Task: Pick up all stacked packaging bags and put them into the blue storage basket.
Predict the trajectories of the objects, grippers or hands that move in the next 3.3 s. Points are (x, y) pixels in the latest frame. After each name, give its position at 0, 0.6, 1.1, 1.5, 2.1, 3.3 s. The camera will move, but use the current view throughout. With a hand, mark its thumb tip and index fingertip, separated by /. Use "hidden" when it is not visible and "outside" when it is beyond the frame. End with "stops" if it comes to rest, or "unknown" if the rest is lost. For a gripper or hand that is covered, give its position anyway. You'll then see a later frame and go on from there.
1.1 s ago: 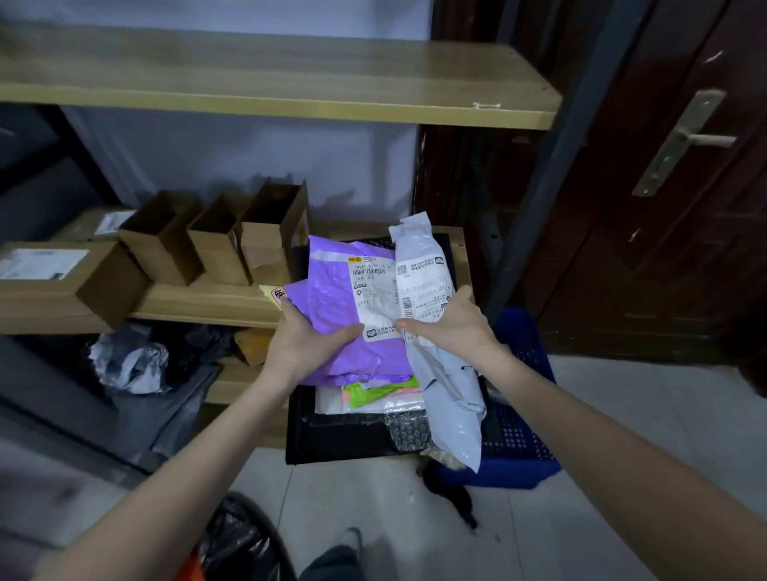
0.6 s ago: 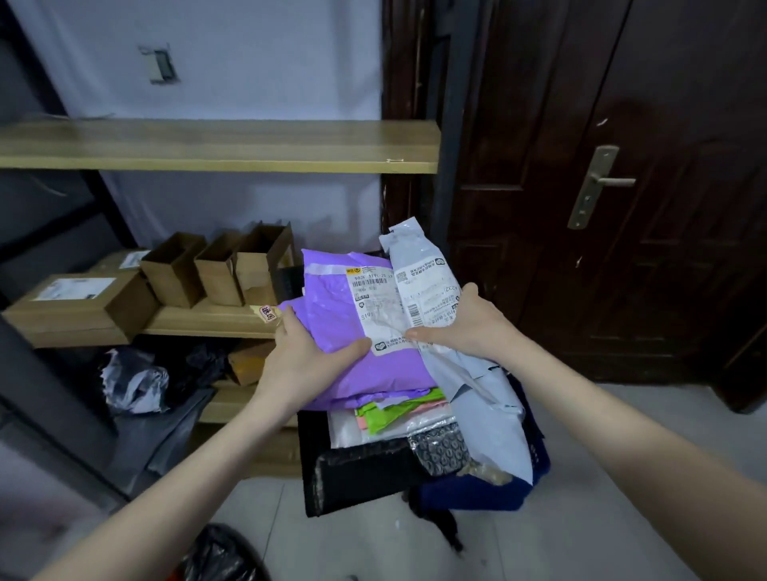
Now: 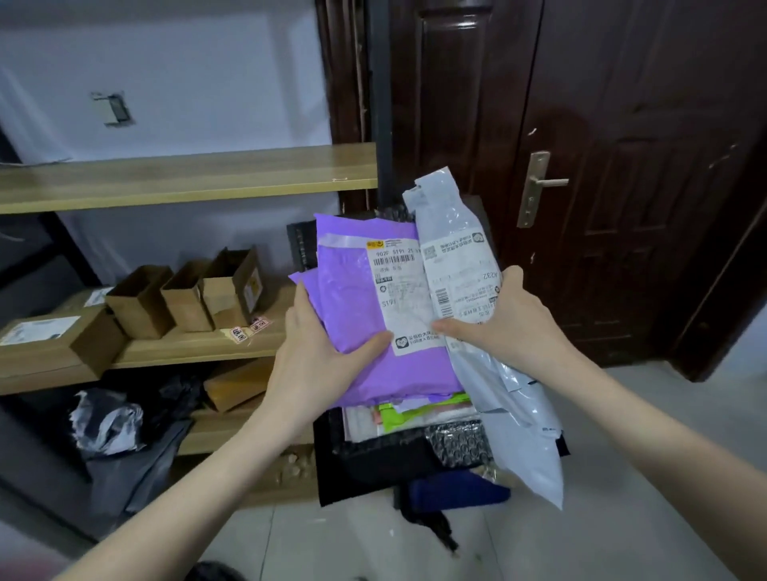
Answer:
stack of purple, gray and black packaging bags: (413, 339) (507, 303) (491, 273) (482, 287) (460, 367) (449, 439)
left hand: (393, 337)/(334, 284) (490, 299)/(440, 262) (477, 269)/(439, 247) (473, 284)/(431, 278) (448, 370)/(423, 359) (440, 439)/(419, 424)
right hand: (429, 324)/(488, 291) (520, 296)/(573, 282) (501, 266)/(539, 257) (490, 280)/(515, 274) (482, 368)/(487, 365) (463, 436)/(470, 423)

